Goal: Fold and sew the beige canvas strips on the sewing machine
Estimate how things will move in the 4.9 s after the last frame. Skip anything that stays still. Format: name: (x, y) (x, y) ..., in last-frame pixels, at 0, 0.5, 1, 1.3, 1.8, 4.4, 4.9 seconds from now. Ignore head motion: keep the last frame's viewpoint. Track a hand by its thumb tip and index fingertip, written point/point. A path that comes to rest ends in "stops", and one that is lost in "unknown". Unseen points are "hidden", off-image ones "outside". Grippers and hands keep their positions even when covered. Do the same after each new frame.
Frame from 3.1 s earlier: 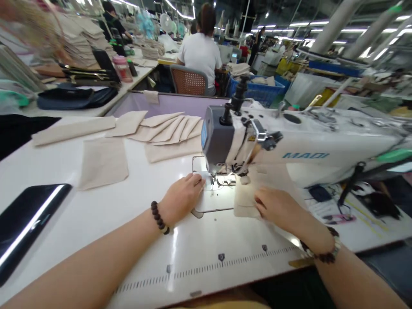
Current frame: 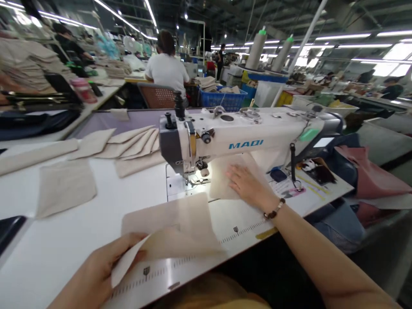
beige canvas piece: (171, 230) (171, 221) (168, 222) (161, 222) (160, 228) (159, 230) (165, 225)
left hand: (146, 252)/(149, 243) (144, 236)/(142, 247) (127, 241)/(126, 215) (115, 239)/(128, 222) (115, 248)/(123, 237) unknown
right hand: (231, 186)/(225, 175) (207, 213)/(209, 187) (203, 215)/(192, 215) (197, 215)/(191, 209) (193, 215)/(188, 211) (195, 215)/(194, 204) (177, 223)/(177, 221)

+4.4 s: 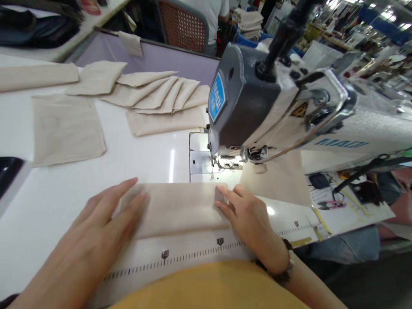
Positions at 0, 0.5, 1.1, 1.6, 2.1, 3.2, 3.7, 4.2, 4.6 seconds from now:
beige canvas piece: (177, 209) (185, 207) (180, 208) (177, 205) (199, 165) (199, 155) (198, 155) (196, 144) (194, 135)
right hand: (219, 202)/(218, 188) (200, 209)/(198, 205) (189, 219)/(188, 193) (193, 217)/(193, 192) (222, 189)/(214, 184) (220, 183)/(212, 176) (221, 190)/(216, 185) (220, 181)/(214, 172) (220, 180)/(215, 173)

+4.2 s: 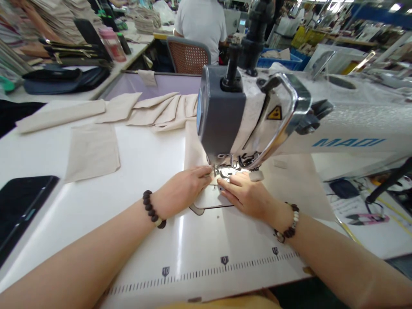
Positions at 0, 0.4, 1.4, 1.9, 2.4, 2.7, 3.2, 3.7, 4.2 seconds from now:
beige canvas piece: (197, 155) (195, 146) (169, 200) (172, 186) (172, 166) (170, 167) (156, 170) (195, 202) (203, 177)
right hand: (222, 191)/(218, 182) (222, 190)/(219, 183) (226, 208)/(225, 207) (225, 196)/(224, 195) (224, 190)/(221, 184) (223, 190)/(221, 184) (225, 190)/(222, 186) (225, 190)/(222, 186) (224, 198)/(222, 195)

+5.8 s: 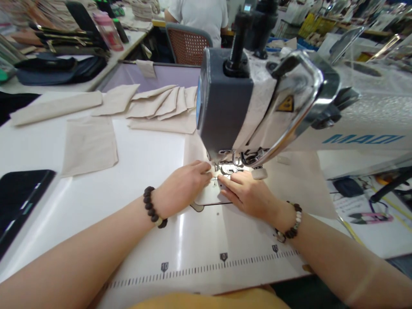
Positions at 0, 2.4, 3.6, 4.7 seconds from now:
beige canvas piece: (197, 151) (171, 164) (154, 123) (154, 123)

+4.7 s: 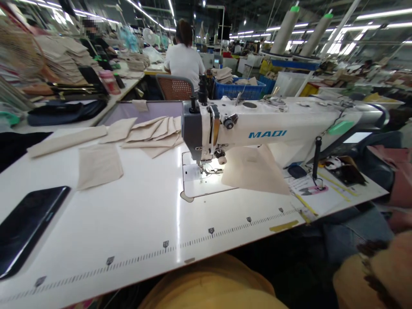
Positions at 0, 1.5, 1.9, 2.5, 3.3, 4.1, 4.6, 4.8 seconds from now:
beige canvas piece: (255, 171) (249, 168) (253, 169) (191, 210) (190, 210) (191, 209) (188, 209) (187, 212)

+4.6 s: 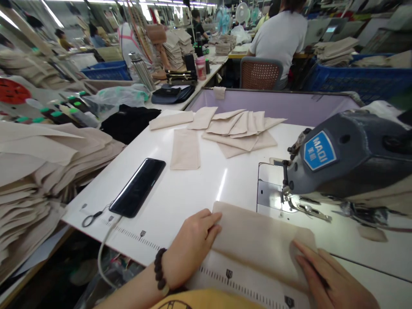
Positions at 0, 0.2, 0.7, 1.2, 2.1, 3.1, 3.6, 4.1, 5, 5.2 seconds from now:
beige canvas piece: (259, 240) (256, 242) (256, 238) (255, 238) (258, 239) (256, 228) (265, 198) (267, 192) (268, 189) (269, 187)
left hand: (216, 225)/(224, 222) (217, 223)/(223, 219) (220, 223)/(223, 217) (219, 223)/(223, 216) (252, 243)/(252, 217) (251, 244)/(248, 216) (271, 209)/(270, 202) (277, 213)/(278, 197) (280, 210)/(280, 198) (279, 209)/(279, 197)

